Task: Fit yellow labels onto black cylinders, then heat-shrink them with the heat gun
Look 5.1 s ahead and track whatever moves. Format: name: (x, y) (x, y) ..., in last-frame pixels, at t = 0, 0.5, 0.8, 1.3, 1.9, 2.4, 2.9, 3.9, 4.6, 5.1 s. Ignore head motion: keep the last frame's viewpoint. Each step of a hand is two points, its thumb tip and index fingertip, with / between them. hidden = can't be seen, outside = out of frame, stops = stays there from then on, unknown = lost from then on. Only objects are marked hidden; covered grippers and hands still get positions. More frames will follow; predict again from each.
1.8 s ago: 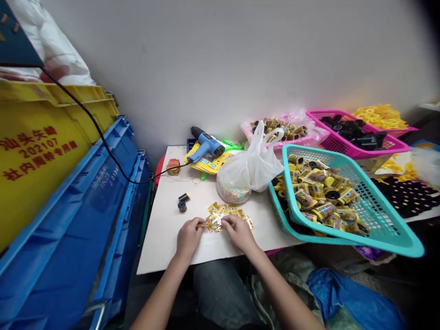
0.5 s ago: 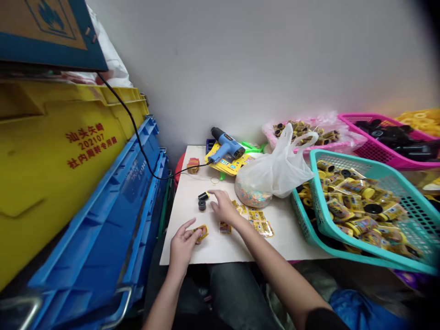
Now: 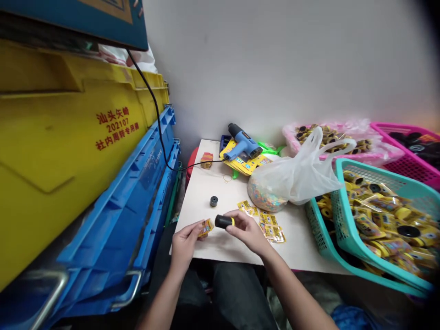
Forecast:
black cylinder with yellow cap: (224, 222) (224, 235) (233, 242) (368, 253) hidden hidden hidden hidden hidden hidden
black cylinder with yellow cap: (214, 201) (214, 201) (214, 201) (214, 201) (214, 202) (218, 215) (225, 219) (219, 234) (226, 245) (236, 288)
yellow label sleeve: (206, 227) (218, 236) (231, 244) (374, 249) hidden hidden hidden hidden hidden hidden
yellow label sleeve: hidden hidden hidden hidden hidden (244, 214) (240, 231) (205, 237) (219, 246) (230, 289)
left hand: (202, 224)/(203, 221) (227, 237)/(223, 229) (245, 248)/(238, 239) (273, 239)/(266, 222) (218, 205)/(217, 198) (222, 217)/(222, 212) (232, 228)/(227, 221) (201, 231)/(204, 229) (231, 254)/(226, 240) (251, 305)/(246, 273)
right hand: (225, 225)/(222, 216) (232, 248)/(226, 224) (248, 237)/(226, 227) (349, 252)/(372, 226) (237, 212)/(239, 207) (245, 211)/(247, 206) (248, 237)/(244, 242) (224, 237)/(223, 227) (238, 246)/(220, 232) (250, 299)/(233, 258)

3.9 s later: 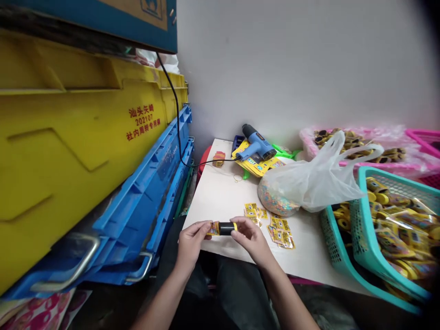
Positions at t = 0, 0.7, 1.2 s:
black cylinder with yellow cap: (227, 228) (234, 240) (242, 282)
yellow label sleeve: (213, 229) (226, 239) (235, 279)
left hand: (210, 223)/(213, 222) (238, 248)/(233, 235) (255, 297)/(251, 267)
right hand: (232, 232)/(231, 223) (245, 241)/(228, 226) (254, 291)/(240, 251)

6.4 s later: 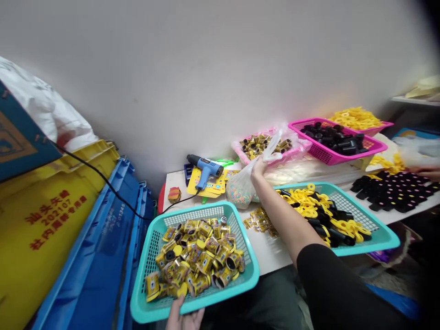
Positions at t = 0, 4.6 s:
white plastic bag of colorful bits: (245, 183) (237, 252)
blue heat gun: (206, 169) (218, 230)
left hand: (188, 291)/(186, 280) (144, 298)/(149, 286)
right hand: (252, 152)/(256, 152) (243, 249)/(264, 220)

